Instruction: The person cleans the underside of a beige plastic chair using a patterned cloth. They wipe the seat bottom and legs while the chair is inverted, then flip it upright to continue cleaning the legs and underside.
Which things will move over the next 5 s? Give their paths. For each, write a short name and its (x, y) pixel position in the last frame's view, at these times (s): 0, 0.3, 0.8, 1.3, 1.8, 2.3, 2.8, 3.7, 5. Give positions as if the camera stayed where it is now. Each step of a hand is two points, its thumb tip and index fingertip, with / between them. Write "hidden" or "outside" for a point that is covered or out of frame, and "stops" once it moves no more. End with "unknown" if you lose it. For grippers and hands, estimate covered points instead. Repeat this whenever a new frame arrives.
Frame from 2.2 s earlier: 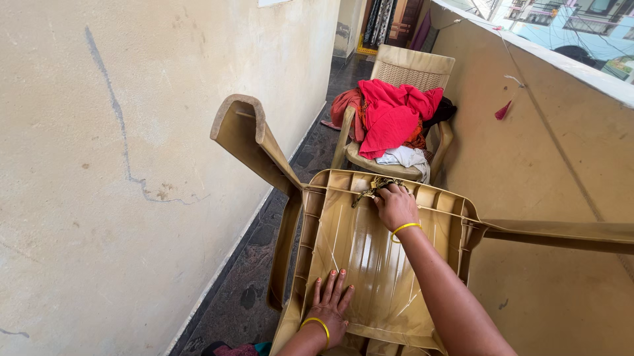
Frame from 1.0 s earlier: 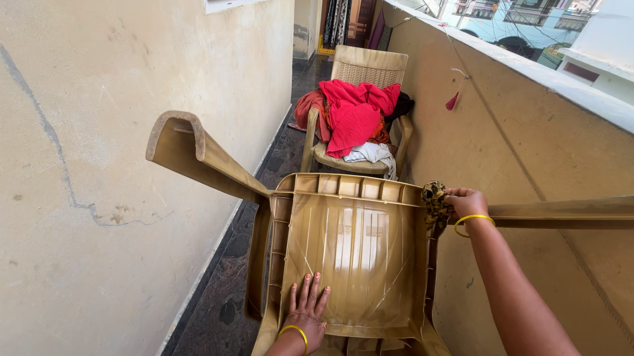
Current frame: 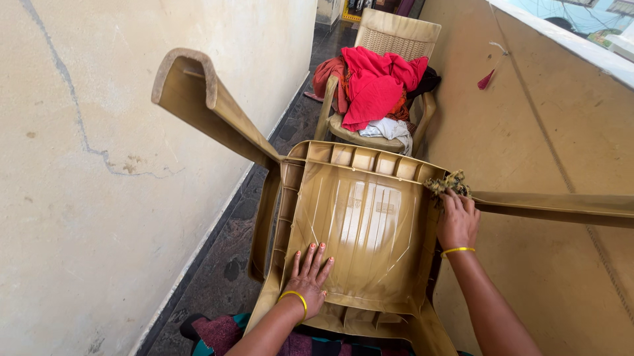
yellow and black patterned cloth: (448, 185) (445, 199) (449, 211) (438, 211) (434, 246) (421, 269) (419, 294) (387, 203) (336, 179)
left hand: (325, 292)/(331, 257) (325, 292)/(331, 257) (323, 290)/(330, 256) (323, 290)/(329, 255) (321, 292)/(328, 257) (320, 290)/(328, 256) (321, 290)/(328, 255) (353, 276)/(363, 241) (349, 202)/(353, 180)
right hand: (446, 214)/(442, 197) (441, 226)/(446, 205) (444, 241)/(452, 219) (441, 222)/(446, 205) (440, 260)/(438, 232) (437, 281)/(436, 260) (426, 306)/(429, 281) (407, 280)/(431, 259) (371, 295)/(375, 276)

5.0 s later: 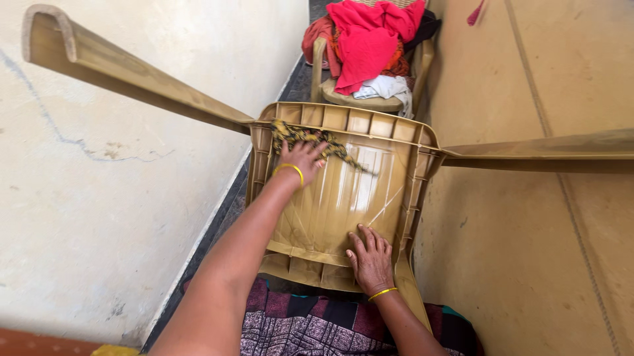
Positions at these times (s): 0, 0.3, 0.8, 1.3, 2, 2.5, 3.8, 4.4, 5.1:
yellow and black patterned cloth: (309, 139) (297, 154) (371, 238) (287, 231) (309, 173) (366, 222) (297, 145) (301, 220) (324, 187)
beige plastic chair with ribbed underside: (341, 196) (338, 184) (334, 183) (340, 186) (337, 190) (333, 190) (344, 186) stops
left hand: (324, 161)/(328, 139) (307, 181)/(302, 151) (380, 282)/(384, 253) (280, 248)/(284, 239) (294, 162)/(294, 153) (373, 268)/(381, 243) (278, 165)/(281, 150) (314, 250)/(315, 246) (278, 228)/(254, 197)
right hand: (349, 250)/(353, 232) (375, 226)/(381, 213) (402, 228)/(412, 219) (396, 230)/(408, 220) (392, 229)/(407, 218) (402, 229)/(415, 219) (397, 231)/(409, 221) (396, 238)/(411, 227) (341, 227)/(340, 209)

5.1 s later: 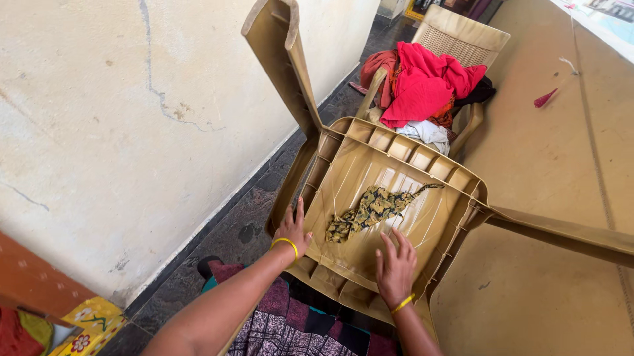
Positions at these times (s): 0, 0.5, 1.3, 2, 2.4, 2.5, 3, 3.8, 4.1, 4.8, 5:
yellow and black patterned cloth: (372, 209) (405, 199) (369, 262) (384, 209) (349, 241) (400, 244) (329, 252) (335, 215) (343, 163) (331, 137) (326, 144)
left hand: (310, 232)/(298, 195) (304, 236)/(301, 206) (310, 229)/(298, 207) (315, 225)/(302, 209) (314, 226)/(300, 210) (314, 227)/(299, 210) (313, 224)/(298, 210) (320, 225)/(306, 209) (321, 225)/(307, 210) (321, 229)/(303, 211) (319, 229)/(302, 211)
right hand: (378, 251)/(383, 233) (402, 208)/(420, 197) (374, 273)/(371, 260) (405, 211)/(409, 196) (370, 258)/(365, 241) (407, 265)/(409, 249) (328, 263)/(327, 255) (342, 220)/(345, 206) (360, 154)/(363, 150) (326, 151)/(324, 146) (324, 162)/(322, 161)

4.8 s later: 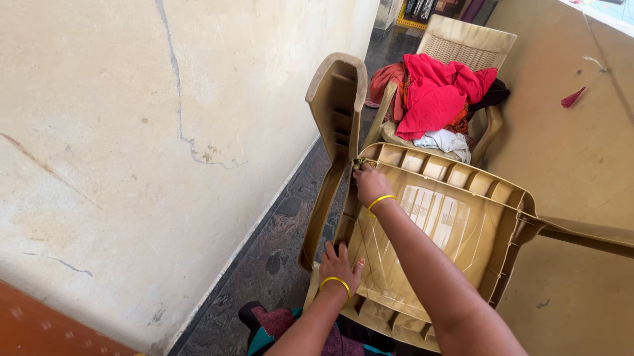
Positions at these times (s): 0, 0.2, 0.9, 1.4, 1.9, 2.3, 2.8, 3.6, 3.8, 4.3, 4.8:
yellow and black patterned cloth: (362, 165) (359, 173) (344, 224) (388, 212) (371, 201) (388, 177) (478, 222) (453, 277) (462, 225) (385, 238) (453, 279)
beige plastic chair with ribbed underside: (428, 241) (428, 243) (425, 242) (424, 243) (419, 241) (417, 244) (415, 244) (415, 238) stops
left hand: (362, 262)/(340, 244) (360, 262)/(339, 244) (361, 261)/(337, 242) (361, 267)/(341, 243) (359, 269)/(338, 244) (356, 266)/(336, 240) (353, 270)/(333, 242) (351, 271)/(334, 240) (351, 270)/(335, 240) (352, 253)/(333, 239) (355, 255)/(335, 239)
right hand: (359, 180)/(356, 175) (359, 192)/(356, 190) (347, 219)/(345, 215) (404, 192)/(407, 185) (370, 228)/(375, 205) (395, 199)/(396, 194) (473, 242)/(476, 244) (469, 281)/(461, 276) (483, 229)/(489, 221) (385, 260)/(380, 237) (465, 296)/(455, 283)

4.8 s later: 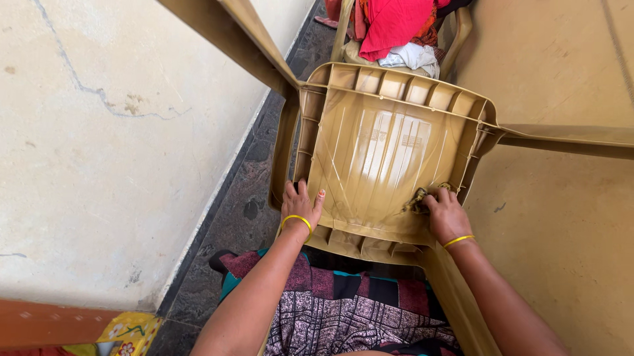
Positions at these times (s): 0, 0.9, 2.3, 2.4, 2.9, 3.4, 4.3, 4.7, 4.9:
yellow and black patterned cloth: (424, 198) (328, 200) (452, 138) (455, 148) (385, 224) (383, 178) (376, 88) (386, 86) (404, 63)
beige plastic chair with ribbed underside: (386, 163) (388, 160) (384, 167) (391, 167) (399, 161) (383, 166) (381, 173) (377, 173) (373, 167)
left hand: (323, 192)/(302, 180) (313, 186)/(306, 178) (322, 191)/(302, 180) (326, 191)/(307, 180) (333, 193)/(310, 179) (375, 213)/(367, 171) (364, 88)/(364, 82) (380, 82)/(376, 75) (390, 66)/(392, 55)
right hand: (436, 212)/(427, 202) (327, 230)/(316, 218) (427, 165)/(440, 140) (437, 177)/(442, 156) (386, 232)/(381, 225) (417, 212)/(417, 204) (390, 238)/(383, 228) (386, 243)/(377, 236) (385, 242)/(376, 235)

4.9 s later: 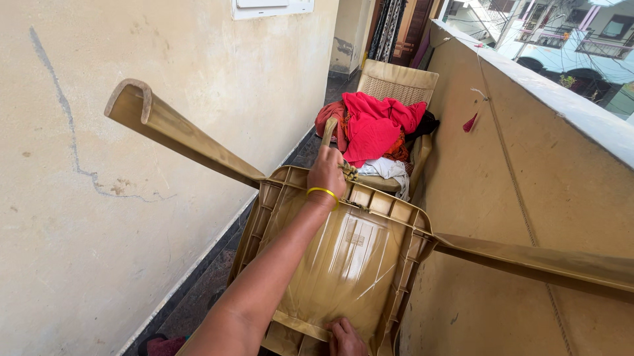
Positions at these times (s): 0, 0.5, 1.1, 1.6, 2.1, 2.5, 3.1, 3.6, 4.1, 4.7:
yellow and black patterned cloth: (348, 171) (351, 199) (337, 273) (336, 266) (373, 195) (368, 210) (393, 202) (377, 239) (343, 301) (338, 305)
left hand: (337, 172)/(338, 164) (344, 196)/(348, 197) (323, 237)/(315, 223) (338, 234)/(335, 231) (365, 205)/(370, 197) (366, 202)/(363, 199) (395, 223)/(395, 213) (371, 222)/(377, 221) (332, 297)/(338, 282) (339, 288)/(341, 286)
right hand: (337, 338)/(328, 329) (334, 332)/(330, 329) (342, 327)/(338, 322) (343, 323)/(340, 317) (346, 325)/(343, 321) (343, 327)/(340, 324) (345, 326)/(343, 323) (357, 309)/(361, 299) (358, 312)/(355, 294) (342, 325)/(340, 305)

